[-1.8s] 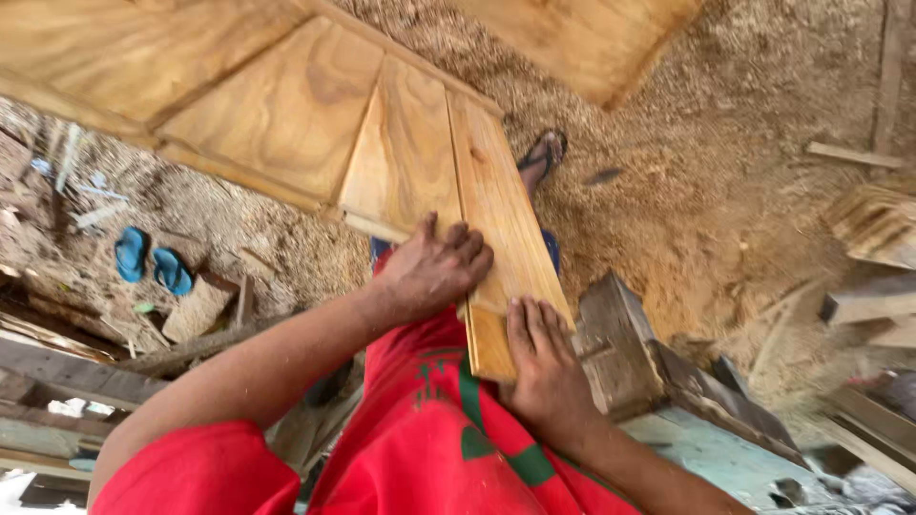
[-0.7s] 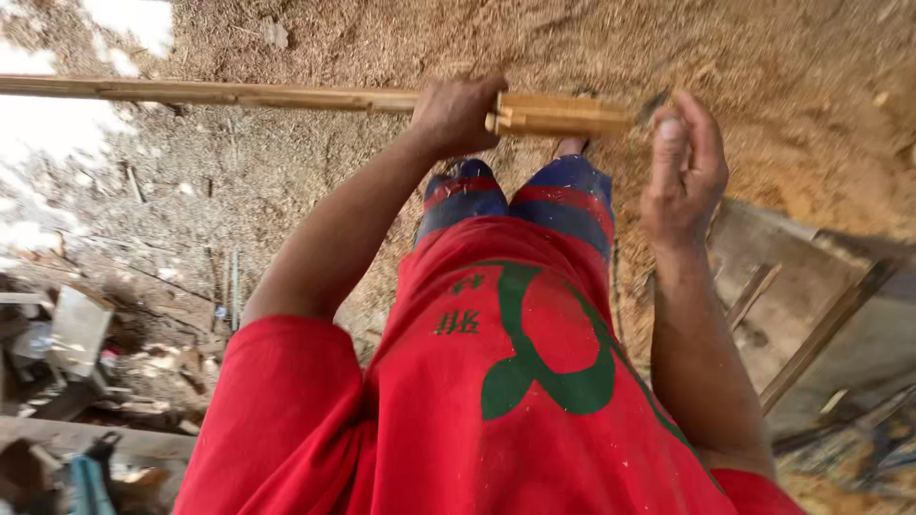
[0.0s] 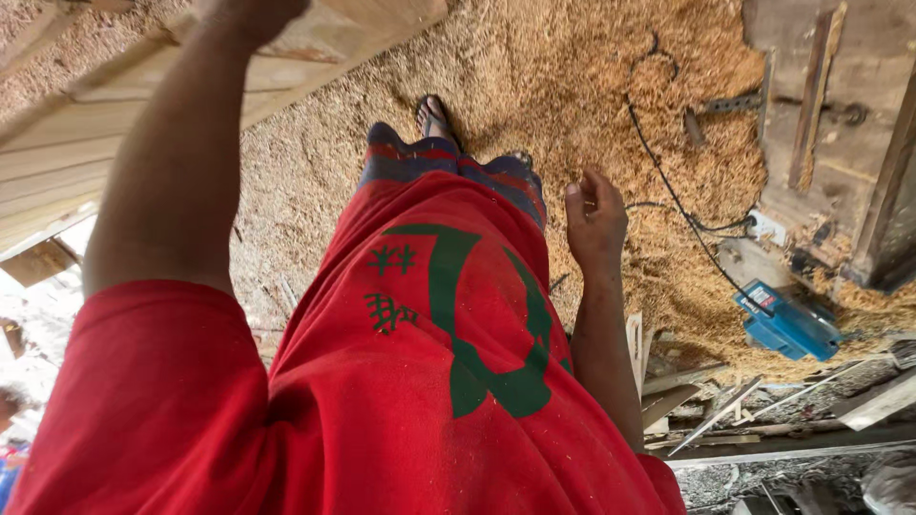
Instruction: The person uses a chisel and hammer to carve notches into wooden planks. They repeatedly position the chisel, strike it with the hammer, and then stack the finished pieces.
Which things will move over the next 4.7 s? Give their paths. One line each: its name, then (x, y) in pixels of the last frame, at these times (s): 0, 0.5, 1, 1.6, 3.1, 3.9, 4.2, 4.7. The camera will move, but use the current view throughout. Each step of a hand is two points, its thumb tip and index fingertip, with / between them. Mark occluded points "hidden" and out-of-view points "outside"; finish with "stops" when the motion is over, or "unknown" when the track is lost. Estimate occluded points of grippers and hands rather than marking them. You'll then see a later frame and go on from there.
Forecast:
wooden plank with tenon ends: (375, 20) (375, 20) (375, 20) (375, 20) (375, 20) outside outside outside
large slatted wooden door panel: (104, 125) (80, 125) (78, 132) stops
right hand: (573, 190)/(587, 172) (646, 230)/(659, 215) (603, 248)/(615, 234) (616, 208)/(618, 215) (824, 449)/(770, 407) (553, 118)/(581, 80) (529, 26)/outside (538, 32)/outside

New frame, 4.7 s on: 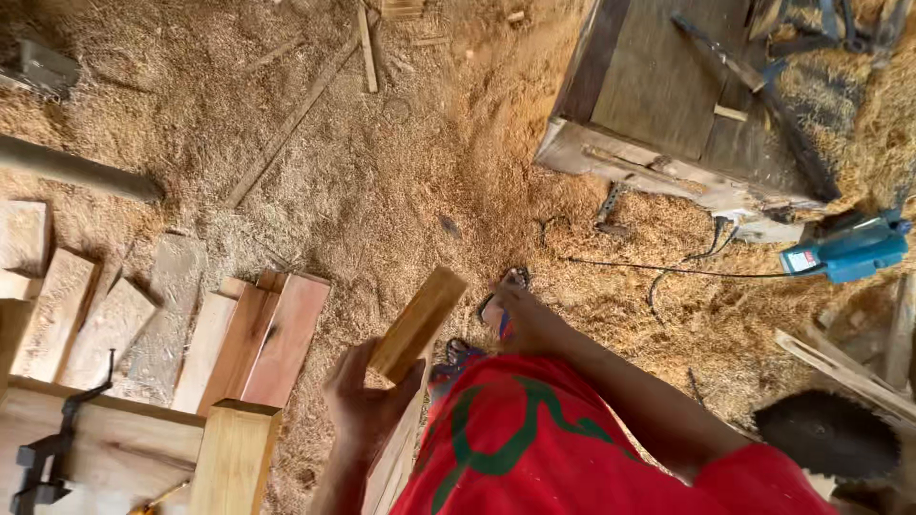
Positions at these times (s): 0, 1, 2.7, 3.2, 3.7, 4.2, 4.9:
wooden plank with tenon ends: (415, 329) (577, 156) (553, 122) stops
claw hammer: hidden (756, 83) (737, 137) (682, 319) (544, 325) stops
wood-handled chisel: (711, 50) (711, 50) (738, 72) (841, 222) (754, 287) (737, 290) (722, 289)
left hand: (418, 366)/(387, 343) outside (703, 60)/(712, 54) (804, 235)/(788, 232) (718, 294)/(709, 280) (699, 289)/(718, 289) (689, 278)/(699, 288)
right hand: (495, 351)/(495, 284) (621, 149)/(653, 126) (747, 183)/(755, 185) (633, 314)/(630, 331) (518, 312)/(506, 326) stops

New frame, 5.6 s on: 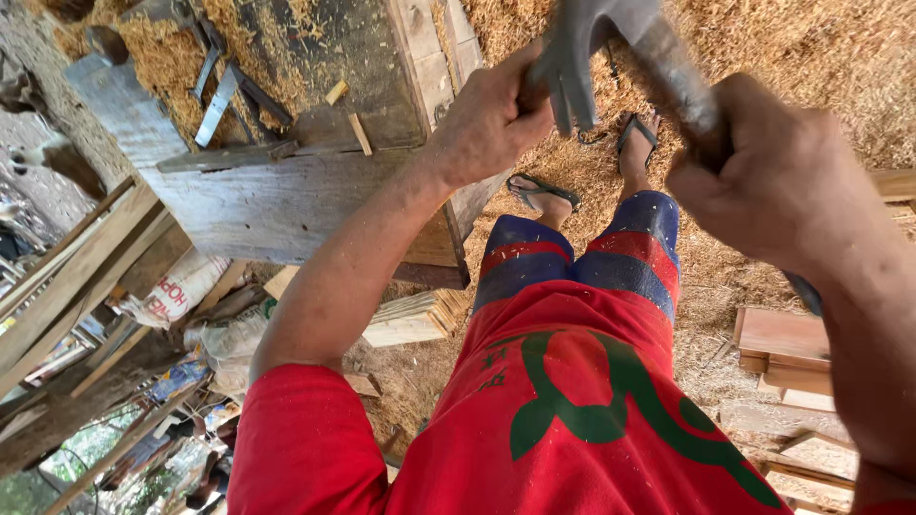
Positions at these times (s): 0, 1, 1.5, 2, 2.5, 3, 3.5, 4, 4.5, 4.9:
claw hammer: (658, 69) (821, 168) (788, 178) (602, 135) (570, 157) (664, 156) (774, 211) (850, 204) (830, 206) (733, 114)
wood-handled chisel: (535, 86) (486, 94) (509, 109) (496, 121) (469, 144) (371, 120) (441, 187) (569, 130) (588, 66) (586, 70)
left hand: (557, 111)/(556, 90) (515, 120)/(508, 110) (522, 136)/(531, 114) (509, 148)/(515, 117) (483, 161)/(493, 146) (417, 127)/(411, 143) (461, 170)/(451, 149) (607, 117)/(585, 120) (625, 51)/(600, 59) (614, 59)/(598, 61)
right hand: (719, 152)/(754, 137) (714, 216)/(758, 195) (656, 207)/(695, 191) (634, 209)/(660, 215) (602, 230)/(624, 211) (653, 215)/(672, 201) (727, 253)/(751, 266) (765, 236)/(778, 254) (737, 197)/(752, 217) (718, 167)/(722, 174)

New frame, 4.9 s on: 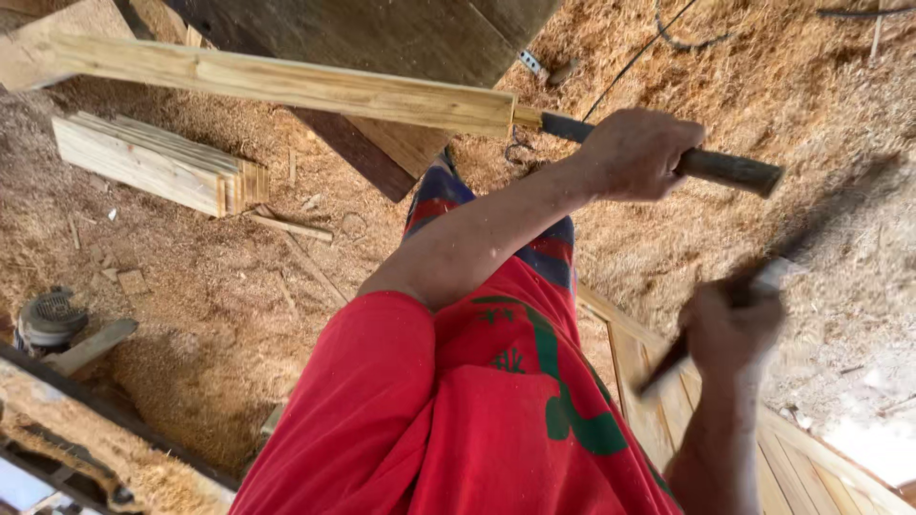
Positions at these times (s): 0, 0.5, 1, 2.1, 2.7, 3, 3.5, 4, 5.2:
claw hammer: (766, 272) (795, 266) (756, 243) outside outside outside outside outside outside
wood-handled chisel: (661, 153) (643, 146) (621, 129) (225, 9) (64, 94) (80, 93) (56, 91) (73, 90) (73, 81)
left hand: (682, 167)/(675, 157) (666, 153)/(653, 153) (654, 153)/(645, 147) (233, 30)/(243, 12) (29, 68)/(59, 78) (45, 66)/(75, 78) (26, 61)/(52, 71) (44, 59)/(70, 68) (47, 49)/(82, 75)
right hand: (725, 288)/(729, 295) (703, 276)/(709, 280) (691, 271)/(706, 268) (511, 79)/(526, 66) outside outside outside outside outside

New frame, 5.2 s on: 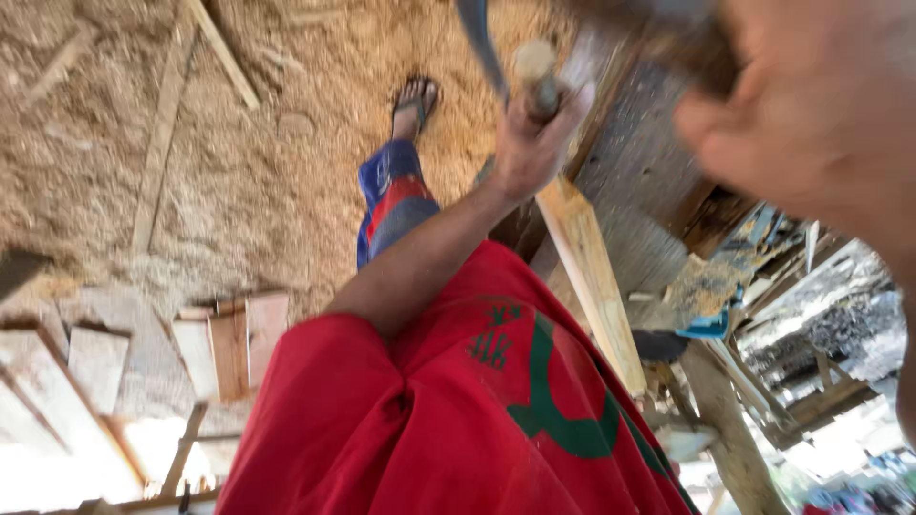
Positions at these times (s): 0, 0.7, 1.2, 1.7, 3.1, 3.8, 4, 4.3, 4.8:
claw hammer: (651, 29) (694, 65) (604, 72) (671, 83) (627, 193) (692, 281) (640, 317) (613, 350) (662, 316)
wood-handled chisel: (540, 93) (538, 104) (544, 104) (577, 115) (549, 177) (502, 147) (501, 106) (650, 238) (651, 333)
left hand: (581, 94)/(559, 130) (573, 104)/(567, 128) (583, 110)/(576, 134) (606, 124)/(592, 147) (576, 178)/(586, 175) (538, 129)/(530, 149) (517, 58)/(515, 86) (661, 259)/(656, 240) (649, 359)/(651, 328)
right hand: (693, 121)/(726, 115) (673, 152)/(707, 123) (686, 150)/(684, 117) (710, 171)/(738, 141) (683, 249)/(712, 226) (666, 304)/(681, 313) (609, 335)/(627, 345) (587, 368)/(596, 374) (644, 325)/(650, 323)

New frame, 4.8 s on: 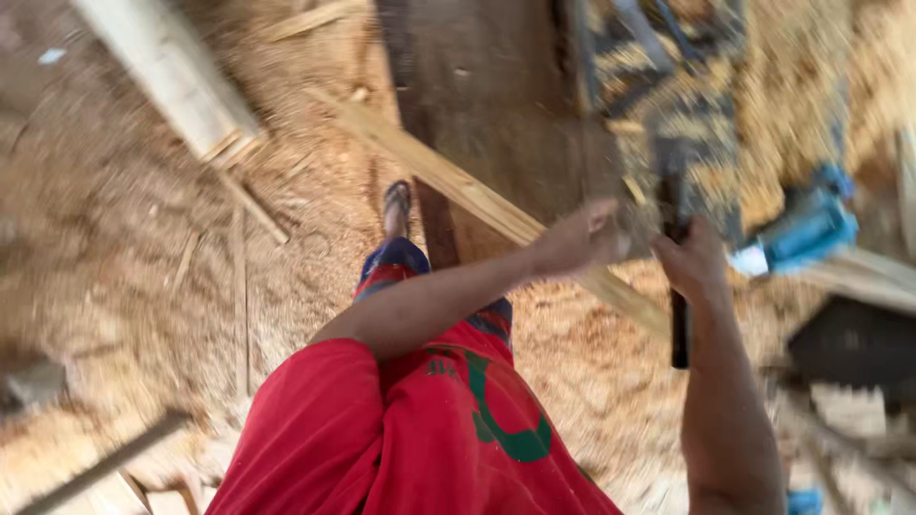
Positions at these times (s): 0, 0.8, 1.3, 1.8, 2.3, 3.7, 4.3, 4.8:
wooden plank with tenon ends: (487, 205) (495, 214) (429, 320) (490, 372) (508, 412) (437, 457) (438, 454) (439, 449)
left hand: (624, 242)/(627, 217) (467, 312)/(450, 291) (451, 357)/(468, 306) (448, 389)/(466, 375) (479, 432)/(487, 399) (444, 463)/(428, 459) (451, 447)/(438, 443) (451, 440)/(436, 437)
right hand: (656, 237)/(671, 235) (525, 230)/(539, 181) (535, 308)/(521, 264) (502, 334)/(504, 315) (538, 386)/(498, 352) (405, 402)/(432, 402) (406, 413)/(430, 403) (404, 405)/(422, 394)

